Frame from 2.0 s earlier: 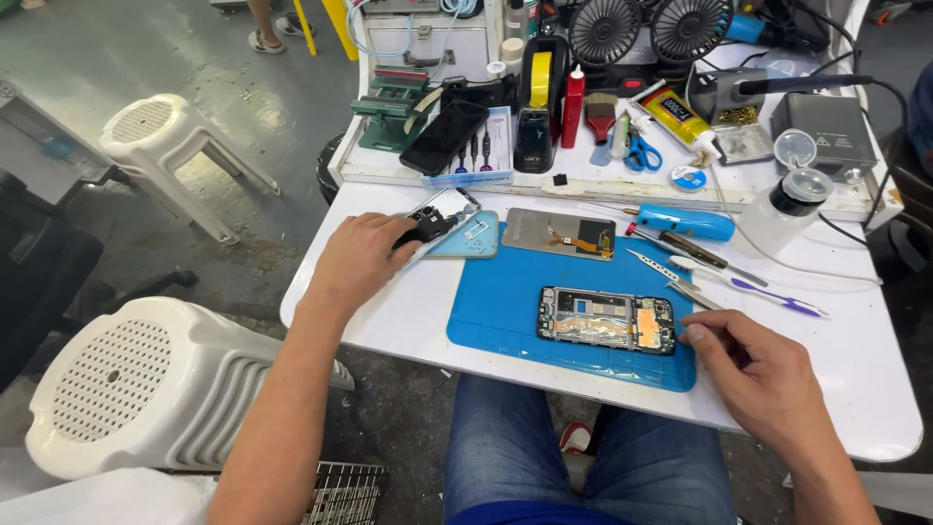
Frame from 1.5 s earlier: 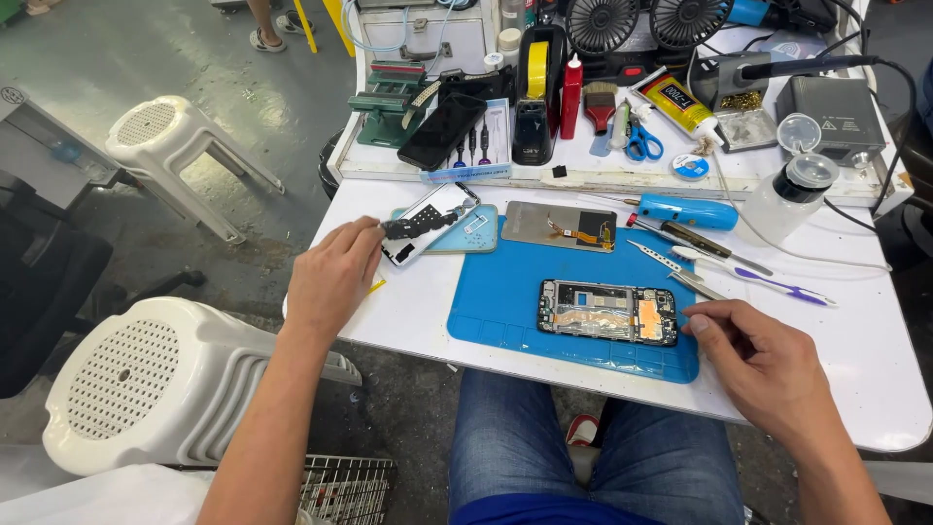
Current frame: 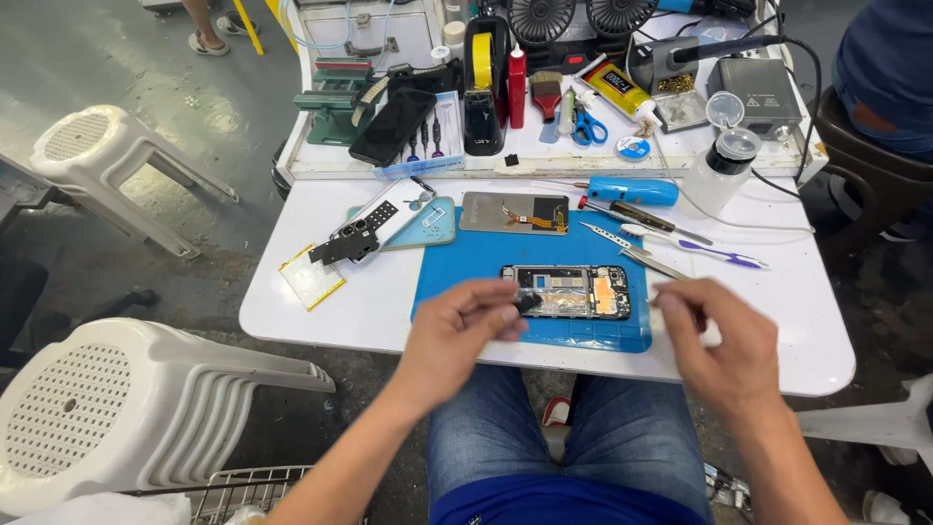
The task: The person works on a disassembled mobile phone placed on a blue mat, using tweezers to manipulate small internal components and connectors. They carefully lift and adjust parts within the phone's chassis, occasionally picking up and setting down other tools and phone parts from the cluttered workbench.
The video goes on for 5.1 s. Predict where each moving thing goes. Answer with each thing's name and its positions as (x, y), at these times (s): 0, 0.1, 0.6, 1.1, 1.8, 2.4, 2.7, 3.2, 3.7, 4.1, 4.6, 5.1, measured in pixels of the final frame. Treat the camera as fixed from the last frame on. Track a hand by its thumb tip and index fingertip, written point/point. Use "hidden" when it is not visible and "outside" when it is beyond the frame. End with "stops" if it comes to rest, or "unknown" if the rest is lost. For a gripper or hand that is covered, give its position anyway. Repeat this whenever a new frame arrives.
small black phone speaker cover: (526, 300) (554, 342) (565, 399) (550, 427) (510, 289) (496, 287) stops
left hand: (511, 315)/(520, 286) (535, 351)/(544, 329) (541, 414)/(544, 382) (543, 425)/(551, 393) (485, 291)/(488, 260) (486, 285)/(489, 259) (487, 288)/(492, 268) (490, 290)/(491, 264) (480, 286)/(486, 260) (483, 289)/(486, 257) (483, 294)/(486, 258) (489, 307)/(498, 300)
right hand: (658, 305)/(647, 295) (622, 354)/(612, 333) (591, 435)/(594, 420) (562, 467)/(553, 422) (516, 324)/(510, 281) (503, 312)/(499, 275) stops

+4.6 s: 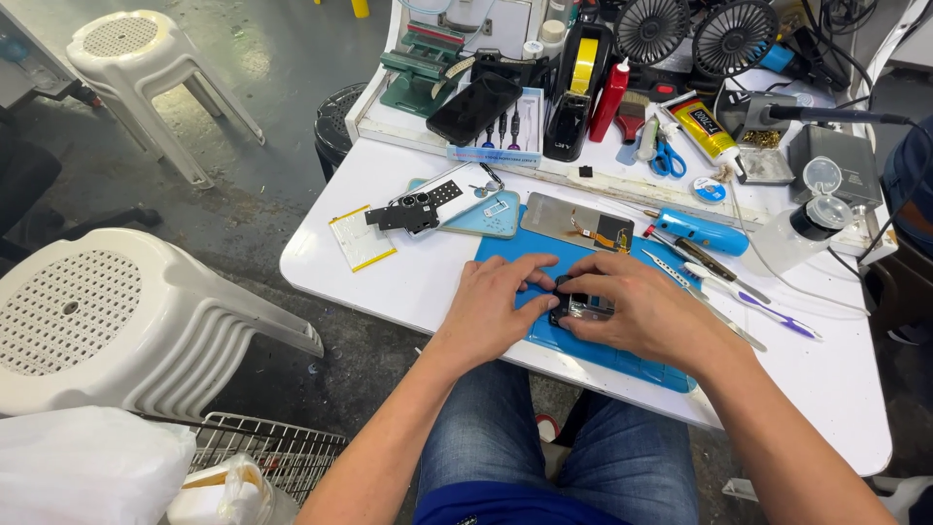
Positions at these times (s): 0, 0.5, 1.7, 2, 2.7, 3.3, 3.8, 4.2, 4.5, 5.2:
precision screwdriver with red cap: (687, 255) (687, 255) (687, 255) (687, 255) (687, 255) (657, 235) (671, 218) (584, 187) (524, 175) (593, 232)
left hand: (547, 299)/(557, 264) (551, 314)/(558, 309) (556, 339)/(567, 316) (565, 345)/(573, 320) (576, 330)/(571, 302) (575, 337)/(572, 304) (580, 329)/(571, 298) (578, 335)/(573, 301) (569, 328)/(566, 298) (547, 284)/(544, 270)
right hand: (565, 325)/(557, 290) (565, 323)/(560, 285) (583, 297)/(573, 286) (581, 313)/(572, 295) (752, 305)/(744, 290) (671, 245)/(673, 241) (663, 228)/(695, 182) (562, 205)/(603, 139) (511, 189)/(525, 132) (579, 237)/(629, 177)

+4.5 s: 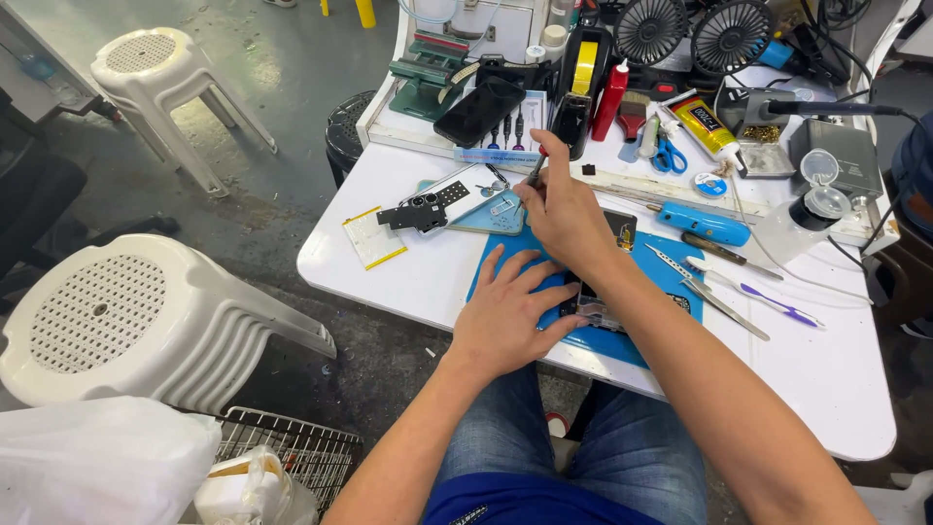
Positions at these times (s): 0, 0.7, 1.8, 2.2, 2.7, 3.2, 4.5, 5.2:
precision screwdriver with red cap: (534, 175) (601, 228) (597, 242) (637, 225) (614, 237) (592, 245) stops
left hand: (580, 320)/(576, 292) (558, 277)/(554, 265) (558, 278)/(558, 269) (578, 298)/(574, 280) (588, 317)/(583, 288) (586, 317)/(579, 291) (584, 319)/(576, 294) (584, 316)/(575, 306)
right hand: (521, 188)/(534, 134) (588, 232)/(634, 174) (582, 249)/(628, 189) (621, 230)/(668, 174) (601, 245)/(635, 190) (589, 247)/(587, 207) (592, 237)/(584, 201) (585, 243)/(584, 204)

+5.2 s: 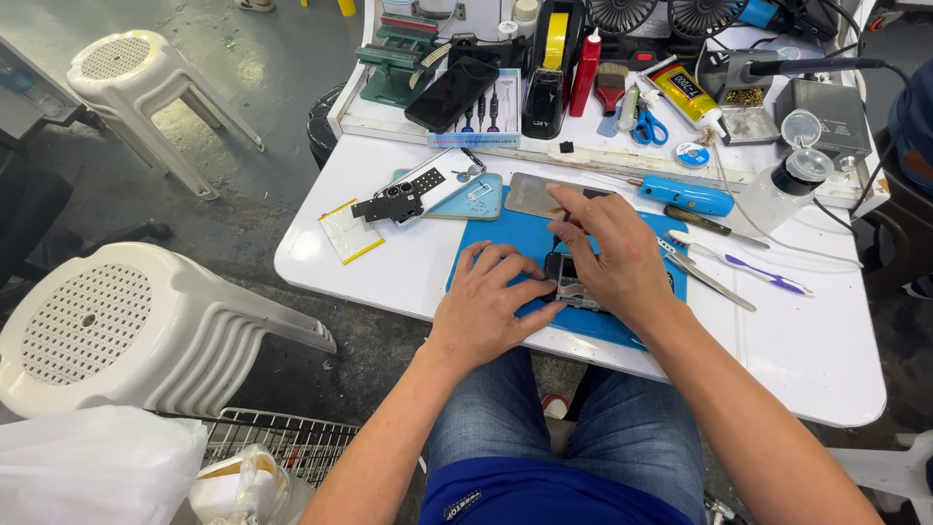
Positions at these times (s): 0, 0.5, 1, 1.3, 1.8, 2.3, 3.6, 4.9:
precision screwdriver with red cap: (563, 227) (563, 228) (511, 168) (487, 168) (485, 166) (556, 178) (580, 230) (600, 226)
left hand: (559, 301)/(550, 290) (560, 303)/(550, 289) (557, 302)/(545, 287) (553, 298)/(542, 286) (556, 301)/(540, 287) (533, 272)/(524, 255) (537, 273)/(536, 265) (535, 270)/(537, 263)
right hand: (555, 226)/(549, 185) (555, 240)/(559, 179) (497, 189)/(520, 124) (475, 184)/(490, 120) (473, 185)/(489, 119) (535, 190)/(578, 120) (561, 246)/(606, 178) (585, 239)/(626, 171)

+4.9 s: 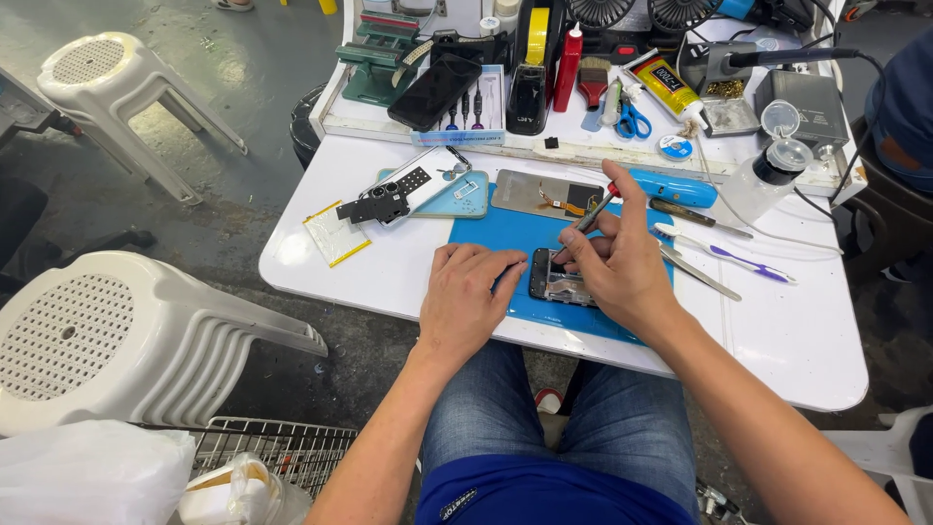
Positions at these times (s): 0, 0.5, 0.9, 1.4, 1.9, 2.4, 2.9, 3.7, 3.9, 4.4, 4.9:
precision screwdriver with red cap: (586, 220) (580, 232) (561, 245) (572, 239) (570, 241) (567, 226) (454, 164) (571, 218) (565, 227) stops
left hand: (523, 266)/(525, 259) (533, 284)/(536, 280) (531, 286)/(533, 283) (455, 213)/(457, 206) (434, 201)/(450, 191) (532, 298)/(532, 283) (526, 297)/(525, 293) (517, 275)/(514, 253) (525, 275)/(525, 261) stops
right hand: (571, 234)/(610, 164) (563, 250)/(595, 180) (557, 259)/(554, 203) (563, 242)/(547, 211) (565, 243)/(553, 211) (554, 244)/(569, 177) (451, 184)/(452, 117) (553, 230)/(601, 163) (546, 237)/(598, 172) (548, 240)/(600, 175) (544, 248)/(593, 182)

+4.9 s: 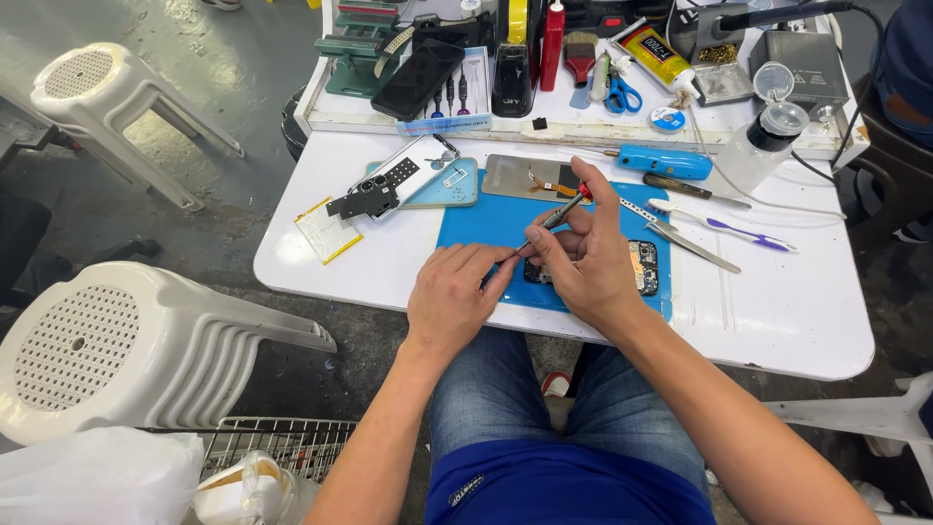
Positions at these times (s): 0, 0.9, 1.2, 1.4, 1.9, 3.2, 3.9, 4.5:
precision screwdriver with red cap: (555, 217) (539, 240) (532, 249) (536, 243) (535, 242) (560, 236) (567, 249) (564, 249)
left hand: (516, 261)/(513, 255) (532, 292)/(520, 265) (529, 292)/(513, 275) (532, 294)/(515, 284) (534, 297)/(523, 289) (522, 287)/(523, 266) (527, 288)/(526, 284) (528, 289)/(527, 282)
right hand: (532, 234)/(578, 163) (533, 256)/(541, 199) (527, 256)/(518, 217) (534, 245)/(518, 216) (537, 236)/(520, 208) (550, 246)/(571, 185) (560, 260)/(584, 201) (555, 258)/(577, 205)

